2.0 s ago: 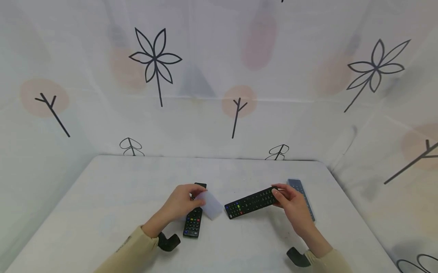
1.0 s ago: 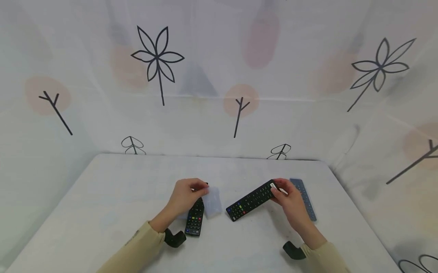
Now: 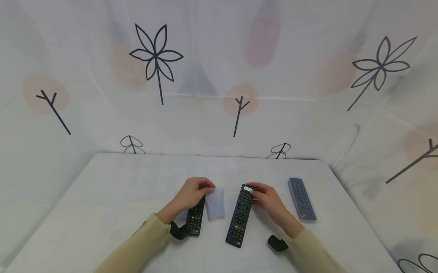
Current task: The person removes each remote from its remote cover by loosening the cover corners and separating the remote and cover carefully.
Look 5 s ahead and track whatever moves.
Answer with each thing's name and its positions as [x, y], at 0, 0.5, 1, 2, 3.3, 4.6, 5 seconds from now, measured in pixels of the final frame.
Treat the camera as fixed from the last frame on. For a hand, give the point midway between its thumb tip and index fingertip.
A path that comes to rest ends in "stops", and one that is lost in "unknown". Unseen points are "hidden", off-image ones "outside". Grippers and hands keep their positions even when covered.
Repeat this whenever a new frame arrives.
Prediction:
black remote with white label: [241, 215] [235, 215] [231, 212] [232, 213] stops
right hand: [256, 189] [249, 189] [242, 185] [238, 183] [280, 180] [314, 194] [315, 195]

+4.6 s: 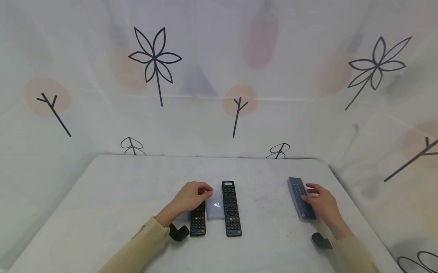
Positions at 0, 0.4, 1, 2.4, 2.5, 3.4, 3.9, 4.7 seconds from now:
black remote with red power button: [301, 199] [301, 199] [298, 198] [269, 198] [266, 199] [243, 210] [237, 216] [235, 219]
translucent remote cover: [301, 199] [301, 199] [298, 198] [269, 198] [266, 199] [243, 210] [237, 216] [235, 220]
left hand: [218, 193] [219, 193] [219, 193] [219, 191] [219, 190] [231, 190] [234, 194] [232, 199]
right hand: [313, 193] [314, 194] [309, 191] [277, 192] [274, 193] [251, 202] [244, 209] [239, 206]

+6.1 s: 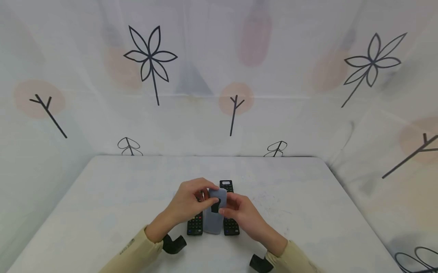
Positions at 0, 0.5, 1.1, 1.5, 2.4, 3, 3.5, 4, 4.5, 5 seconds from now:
left hand: [225, 197] [223, 197] [223, 197] [224, 195] [223, 196] [222, 196] [223, 197] [220, 193] [219, 191] [218, 189]
right hand: [223, 204] [223, 199] [224, 196] [225, 193] [229, 189] [229, 189] [228, 189] stops

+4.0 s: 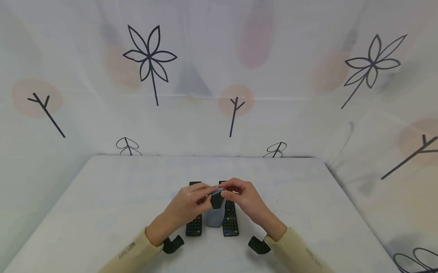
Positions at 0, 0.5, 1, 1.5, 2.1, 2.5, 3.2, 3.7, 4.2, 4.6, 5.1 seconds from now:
left hand: [219, 194] [219, 192] [218, 191] [218, 189] [213, 189] [213, 195] [211, 196] [212, 199] [212, 203] [211, 206] [212, 210]
right hand: [226, 191] [225, 190] [225, 192] [228, 192] [229, 194] [229, 195] [228, 198] [229, 200] [229, 204] [229, 206] [229, 211]

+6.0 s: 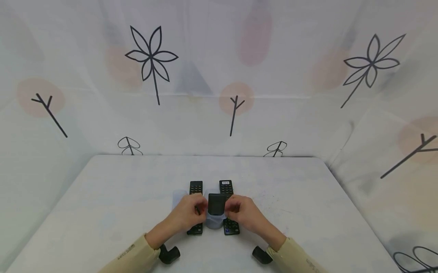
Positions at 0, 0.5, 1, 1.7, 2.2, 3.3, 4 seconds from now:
black remote with red power button: [216, 209] [216, 211] [217, 209] [219, 206] [220, 205] [221, 204] [221, 201]
translucent remote cover: [216, 220] [216, 222] [216, 221] [217, 218] [218, 218] [218, 216] [211, 206]
left hand: [213, 213] [212, 215] [212, 216] [214, 213] [214, 213] [216, 208] [216, 193]
right hand: [231, 215] [232, 217] [231, 217] [232, 213] [235, 198] [236, 193] [237, 198]

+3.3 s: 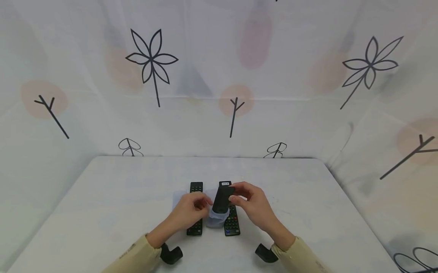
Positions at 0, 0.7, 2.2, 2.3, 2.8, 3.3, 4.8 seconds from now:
black remote with red power button: [220, 205] [221, 202] [218, 193] [218, 192] [222, 194] [222, 194] [226, 193]
translucent remote cover: [218, 217] [210, 207] [204, 191] [205, 190] [207, 191] [208, 192] [206, 189]
left hand: [215, 209] [216, 193] [208, 183] [209, 184] [212, 186] [211, 189] [202, 186]
right hand: [235, 194] [236, 199] [242, 188] [242, 187] [240, 192] [240, 194] [245, 193]

